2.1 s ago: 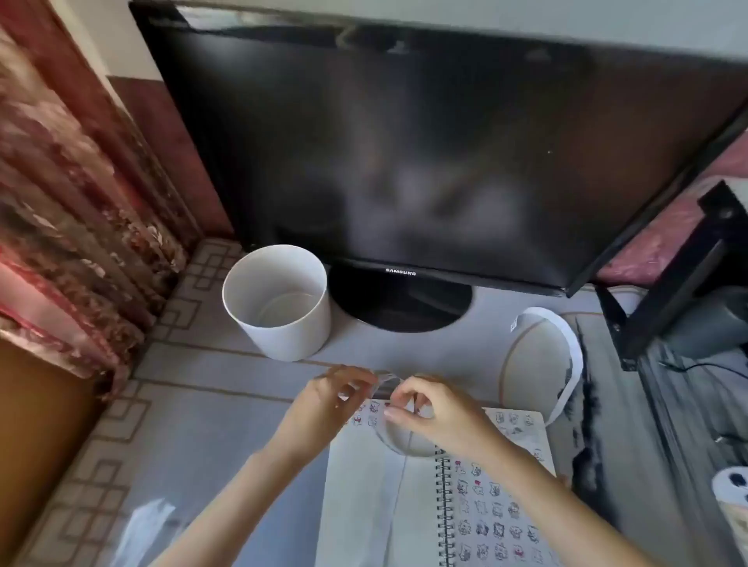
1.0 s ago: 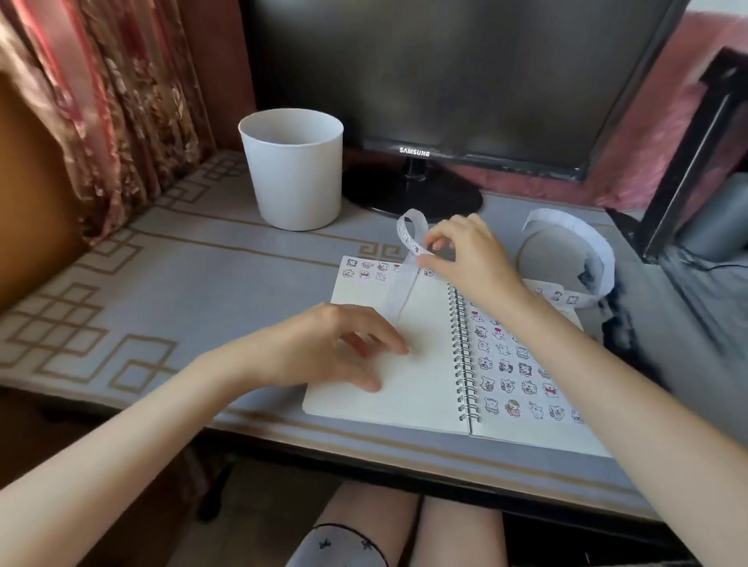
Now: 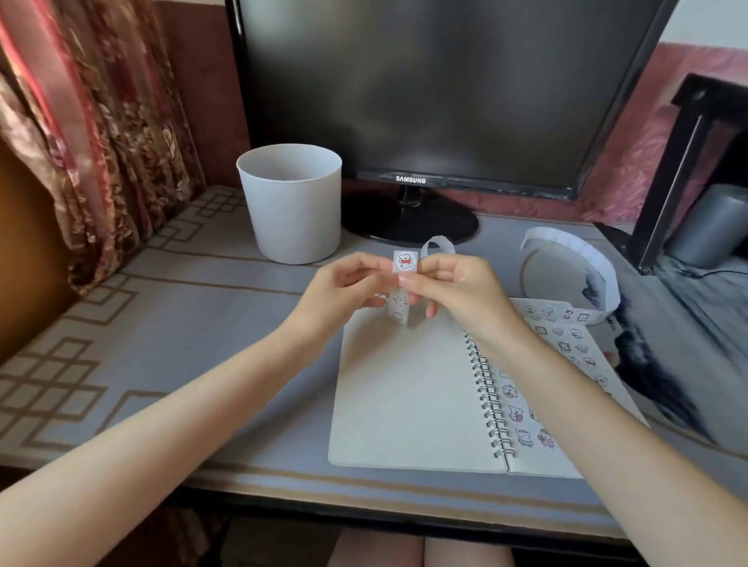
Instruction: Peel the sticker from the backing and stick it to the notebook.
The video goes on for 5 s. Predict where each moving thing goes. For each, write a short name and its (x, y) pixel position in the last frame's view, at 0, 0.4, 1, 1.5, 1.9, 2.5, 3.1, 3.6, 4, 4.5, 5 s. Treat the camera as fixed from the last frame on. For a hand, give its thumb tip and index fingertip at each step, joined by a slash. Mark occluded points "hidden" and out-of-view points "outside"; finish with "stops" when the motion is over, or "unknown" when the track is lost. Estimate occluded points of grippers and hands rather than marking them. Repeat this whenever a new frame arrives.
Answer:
long white sticker backing strip: (401, 298) (398, 291) (400, 294) (398, 303) (397, 301) (392, 302) (379, 287) (413, 268) (417, 275) (413, 274) (411, 274)
round cartoon sticker with red bow: (404, 261) (396, 263) (397, 265) (400, 268) (400, 267) (401, 268) (410, 285) (406, 299) stops
round white cartoon sticker: (401, 284) (398, 284) (401, 286) hidden hidden hidden (374, 271) (378, 243) (382, 255) (377, 262) (376, 262)
round white cartoon sticker: (399, 307) (397, 303) (400, 305) (398, 306) hidden hidden hidden hidden (390, 270) (383, 275) (384, 276)
left hand: (392, 278)/(398, 273) (395, 266)/(399, 268) (398, 272)/(402, 267) (405, 289)/(405, 266) (402, 286)/(401, 275) (395, 280)/(397, 276) (379, 270)/(377, 266) (382, 243)/(381, 247) (383, 256)/(379, 266) (379, 263)/(372, 273) (379, 264)/(373, 274)
right hand: (401, 279)/(399, 278) (413, 257)/(416, 253) (403, 262)/(404, 262) (403, 265)/(405, 267) (404, 263)/(402, 265) (406, 266)/(402, 269) (409, 282)/(411, 275) (403, 294)/(407, 299) stops

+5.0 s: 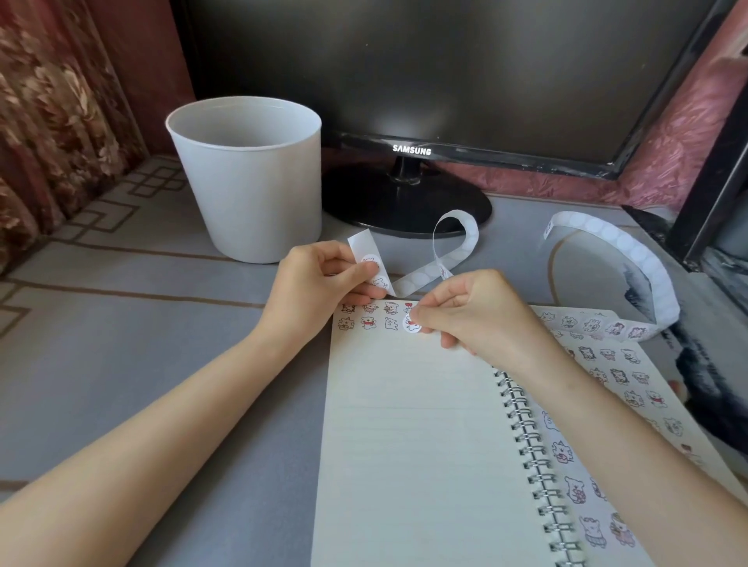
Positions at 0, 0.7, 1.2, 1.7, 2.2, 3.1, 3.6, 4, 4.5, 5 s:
long white sticker backing strip: (417, 279) (416, 280) (415, 280) (416, 280) (398, 277) (424, 295) (425, 302) (399, 275) (424, 286) (424, 287)
round white cartoon sticker: (370, 263) (371, 263) (371, 264) (372, 264) (381, 251) (410, 274) (410, 281) (424, 278) (434, 322) (435, 323)
round white cartoon sticker: (381, 282) (381, 282) (382, 281) (382, 281) (391, 273) (419, 291) (420, 299) (404, 287) stops
left hand: (375, 265)/(367, 279) (375, 265)/(367, 279) (375, 265)/(366, 281) (377, 264)/(364, 281) (386, 254)/(380, 254) (408, 267)/(417, 283) (400, 263)/(412, 293) (383, 255)/(389, 284) (383, 260)/(382, 292) (381, 260)/(384, 292)
right hand: (411, 312)/(416, 315) (407, 314)/(416, 317) (419, 304)/(426, 302) (416, 305)/(425, 304) (421, 290)/(421, 290) (414, 271)/(414, 266) (414, 277)/(418, 277) (425, 276)/(432, 276) (430, 319)/(437, 319) (435, 318)/(440, 319)

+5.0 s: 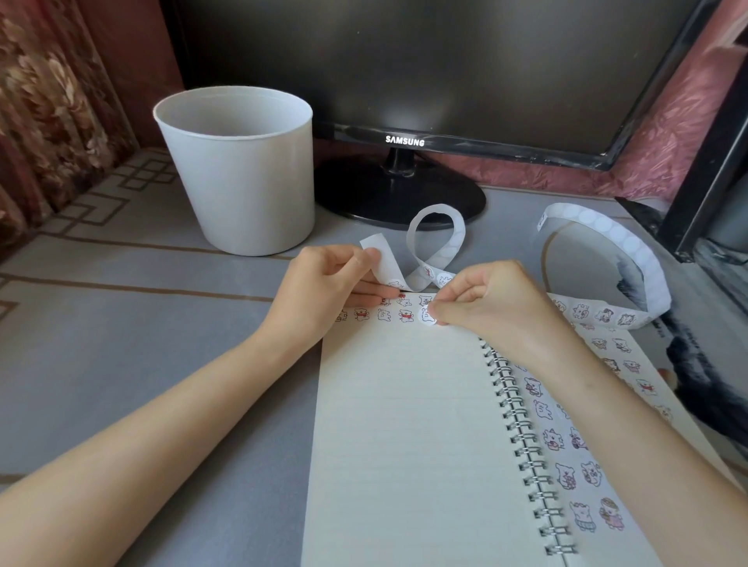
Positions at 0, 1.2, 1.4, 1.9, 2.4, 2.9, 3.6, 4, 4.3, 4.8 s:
long white sticker backing strip: (417, 278) (418, 279) (417, 279) (418, 280) (397, 260) (400, 251) (405, 245) (401, 258) (403, 271) (424, 280)
round white cartoon sticker: (397, 283) (396, 283) (395, 283) (397, 282) (406, 278) (412, 277) (412, 280) (411, 286) (438, 278) (449, 314)
left hand: (374, 252)/(377, 284) (375, 251)/(382, 279) (375, 252)/(378, 282) (376, 251)/(377, 283) (384, 239)/(402, 272) (398, 258)/(409, 272) (404, 260)/(410, 276) (392, 254)/(392, 282) stops
right hand: (428, 309)/(433, 311) (437, 299)/(439, 294) (421, 300)/(438, 296) (428, 304)/(437, 296) (407, 272)/(409, 265) (415, 271)/(415, 267) (414, 277)/(417, 275) (410, 271)/(414, 274) (439, 271)/(441, 269) (450, 304)/(453, 310)

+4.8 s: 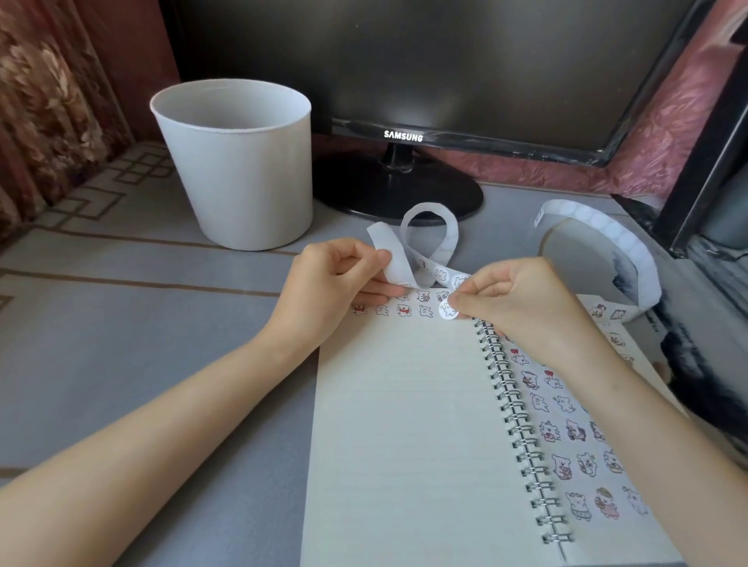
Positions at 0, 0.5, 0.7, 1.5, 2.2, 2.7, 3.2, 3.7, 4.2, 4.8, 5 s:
long white sticker backing strip: (423, 275) (424, 276) (424, 276) (424, 277) (422, 276) (423, 276) (423, 275) (374, 239) (372, 233) (373, 231) (417, 264)
left hand: (387, 252)/(387, 275) (386, 254)/(387, 277) (385, 254)/(387, 277) (386, 255)/(386, 278) (385, 254)/(387, 277) (385, 255)/(386, 277) (385, 252)/(387, 274) (358, 217)/(366, 239) (353, 208)/(369, 234) (368, 236)/(372, 253) (365, 233)/(370, 250)
right hand: (448, 299)/(452, 304) (449, 300)/(452, 308) (446, 300)/(451, 307) (443, 300)/(459, 295) (446, 292)/(462, 294) (451, 301)/(465, 296) (445, 292)/(463, 294) (388, 255)/(391, 241) (388, 249)/(384, 243) (383, 251)/(382, 248) (381, 258)/(379, 256)

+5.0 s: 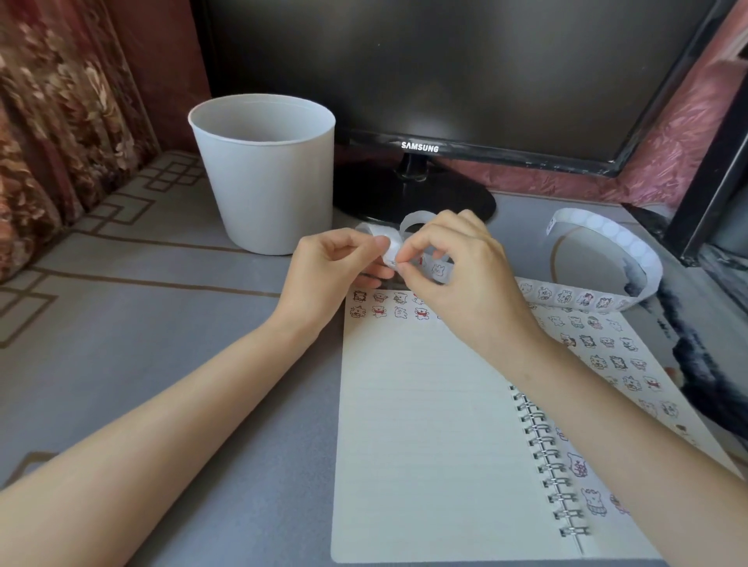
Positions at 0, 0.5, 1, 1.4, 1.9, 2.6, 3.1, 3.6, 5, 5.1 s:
long white sticker backing strip: (435, 269) (423, 266) (421, 268) (420, 268) (420, 267) (418, 265) (418, 266) (419, 265) (415, 279) (415, 280)
round cartoon sticker with bluish print: (393, 256) (363, 321) (357, 327) stops
left hand: (385, 240)/(390, 256) (374, 242)/(376, 259) (375, 243)/(377, 262) (376, 245)/(376, 262) (377, 245)/(376, 263) (376, 247)/(376, 264) (375, 248)/(375, 267) (376, 248)/(376, 265) (401, 248)/(409, 257) (401, 250)/(410, 258)
right hand: (401, 263)/(400, 262) (364, 317)/(369, 321) (359, 322)/(361, 326) (358, 321)/(361, 325) (360, 325)/(360, 330) (364, 323)/(361, 331) (361, 320)/(367, 328) (354, 320)/(375, 314) (415, 255)/(417, 248) (415, 254)/(418, 246)

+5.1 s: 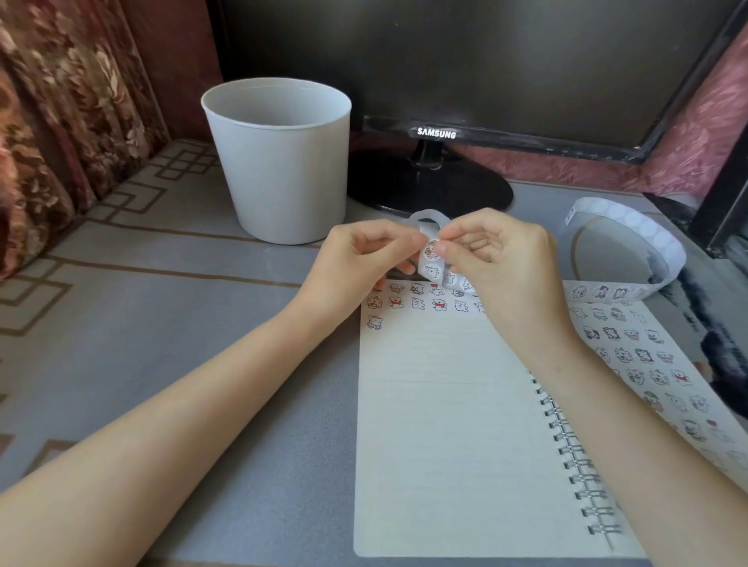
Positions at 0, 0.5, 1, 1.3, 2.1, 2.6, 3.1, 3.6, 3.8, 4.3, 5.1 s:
long white sticker backing strip: (434, 270) (432, 272) (428, 276) (421, 267) (430, 265) (431, 264) (431, 264) (430, 263) (430, 262) (430, 261) (417, 240)
round cartoon sticker with pink print: (431, 250) (429, 252) (422, 258) (413, 254) (397, 319) stops
left hand: (420, 239)/(429, 247) (421, 240)/(430, 248) (415, 237)/(417, 259) (405, 235)/(406, 257) (398, 240)/(398, 262) (399, 241)/(399, 263) (399, 242)/(400, 263) (399, 242)/(402, 263) (399, 242)/(399, 264) (398, 242)/(399, 264) (405, 221)/(406, 240)
right hand: (434, 243)/(437, 235) (432, 246)/(435, 243) (424, 252)/(429, 253) (412, 252)/(419, 254) (394, 304)/(398, 310) (394, 307)/(398, 313) (392, 309)/(399, 315) (385, 312)/(404, 306) (395, 307)/(405, 304) (394, 302)/(409, 298) (428, 254)/(430, 244)

